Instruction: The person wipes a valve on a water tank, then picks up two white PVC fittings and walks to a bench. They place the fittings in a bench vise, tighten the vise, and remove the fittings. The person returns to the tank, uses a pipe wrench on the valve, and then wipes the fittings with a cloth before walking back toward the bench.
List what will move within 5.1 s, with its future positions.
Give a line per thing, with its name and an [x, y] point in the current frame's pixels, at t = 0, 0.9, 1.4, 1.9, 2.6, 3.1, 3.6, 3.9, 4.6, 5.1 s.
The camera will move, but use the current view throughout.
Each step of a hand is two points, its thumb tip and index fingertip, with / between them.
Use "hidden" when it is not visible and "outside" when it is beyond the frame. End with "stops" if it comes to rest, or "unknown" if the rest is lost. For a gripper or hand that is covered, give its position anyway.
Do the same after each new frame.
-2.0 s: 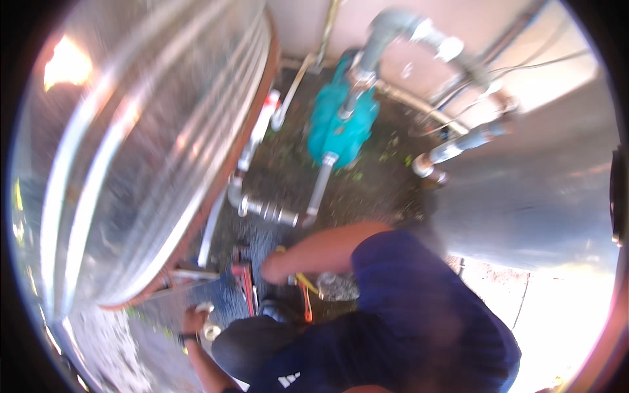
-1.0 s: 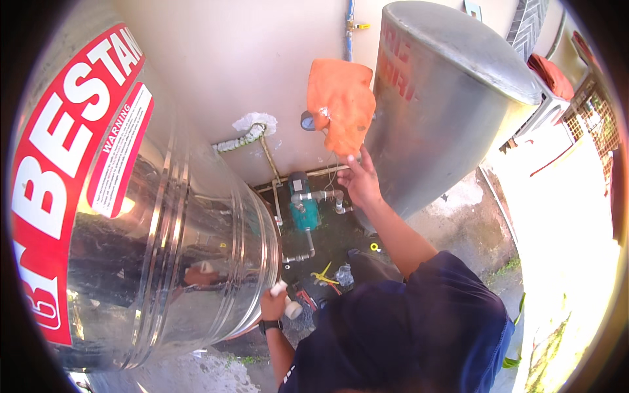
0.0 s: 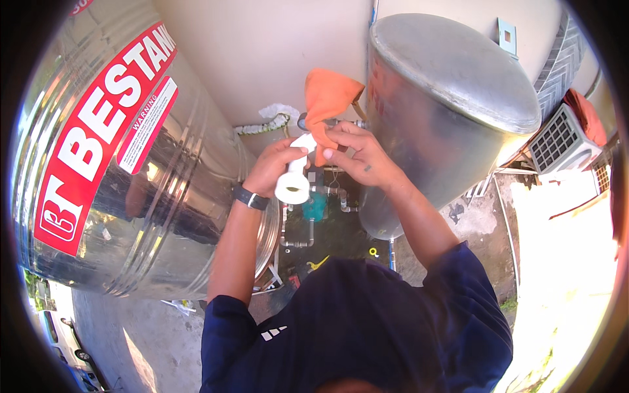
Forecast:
white plastic pipe fitting: [296, 169] [301, 134] [288, 147] [276, 156] [295, 193] [283, 236] [276, 298] [282, 324] outside [362, 389]
orange cloth: [329, 100] [332, 100] [331, 98] [331, 109] [326, 114] [329, 113] [326, 117] [330, 115] [338, 107] hidden
left hand: [302, 148]/[308, 146] [297, 139]/[308, 117] [298, 135]/[306, 122] [268, 144]/[264, 121] [290, 181]/[289, 154] [275, 229]/[269, 207] [265, 297]/[257, 286] [273, 326]/[265, 320] outside [361, 389]/[366, 388]
right hand: [328, 154]/[322, 142] [329, 133]/[317, 143] [327, 142]/[322, 139] [345, 149]/[338, 152] [350, 155]/[347, 156] [354, 157]/[358, 159] [362, 178]/[349, 160] [361, 165]/[350, 166] [316, 244]/[322, 253] [252, 298]/[260, 295]

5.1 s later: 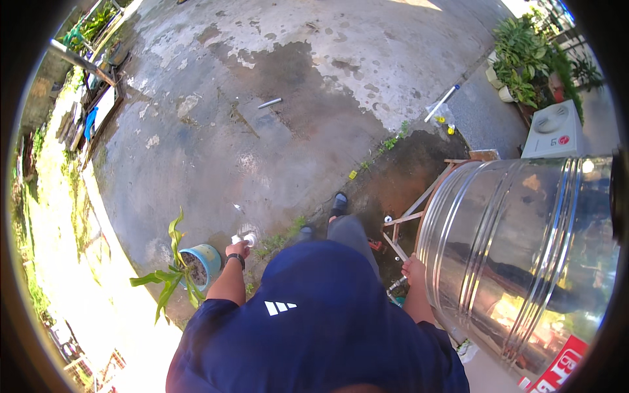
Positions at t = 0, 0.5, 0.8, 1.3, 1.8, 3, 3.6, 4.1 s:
white plastic pipe fitting: [245, 240] [254, 218] [269, 209] [216, 82] [253, 82] [203, 9] outside outside
left hand: [246, 241]/[241, 241] [255, 217]/[253, 222] [268, 205]/[269, 213] [219, 83]/[212, 91] [254, 80]/[253, 86] [206, 7]/[205, 9] outside outside
right hand: [412, 253]/[407, 258] [393, 159]/[395, 166] [375, 109]/[378, 116] [357, 58]/[361, 64] outside outside outside outside

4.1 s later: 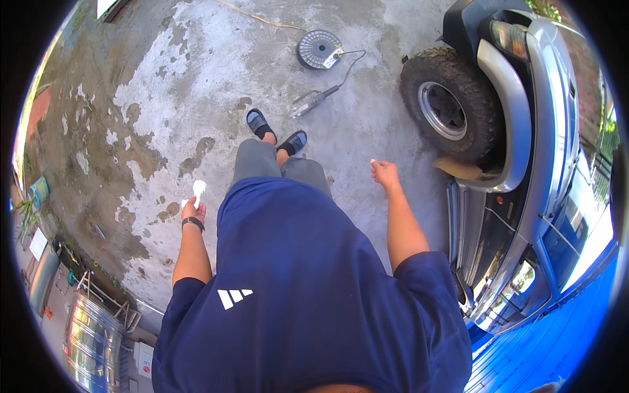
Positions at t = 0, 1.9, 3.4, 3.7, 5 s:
white plastic pipe fitting: [196, 195] [365, 143] [220, 223] [231, 262] hidden
gray corded pipe fusion welder: [311, 101] [311, 101] [265, 50] [134, 96] [38, 246]
left hand: [193, 194]/[192, 195] [368, 149]/[363, 151] [229, 224]/[224, 229] [235, 263]/[238, 269] [118, 263]/[121, 261]
right hand: [370, 160]/[371, 167] [334, 55]/[346, 41] [299, 52]/[313, 42] [154, 92]/[163, 79] [39, 250]/[37, 241]

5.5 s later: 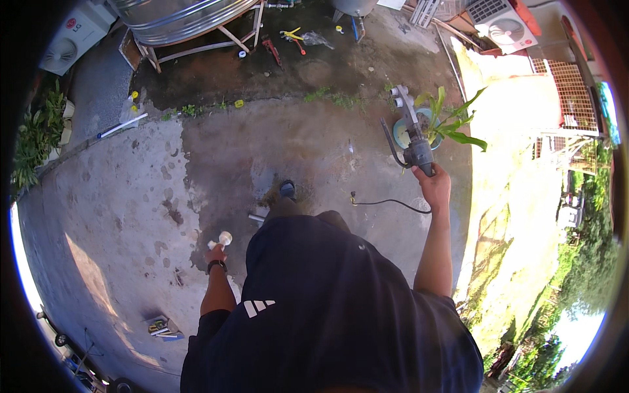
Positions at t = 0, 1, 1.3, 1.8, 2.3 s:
white plastic pipe fitting: [221, 241] [239, 83] [255, 37] [269, 43] [287, 13]
gray corded pipe fusion welder: [417, 142] [374, 46] [358, 44] [351, 40] outside
left hand: [222, 247]/[219, 248] [240, 81]/[230, 86] [256, 36]/[247, 37] [272, 41]/[263, 42] [289, 12]/[280, 15]
right hand: [415, 169]/[426, 168] [377, 48]/[384, 50] [361, 47]/[368, 47] [354, 43]/[361, 45] outside

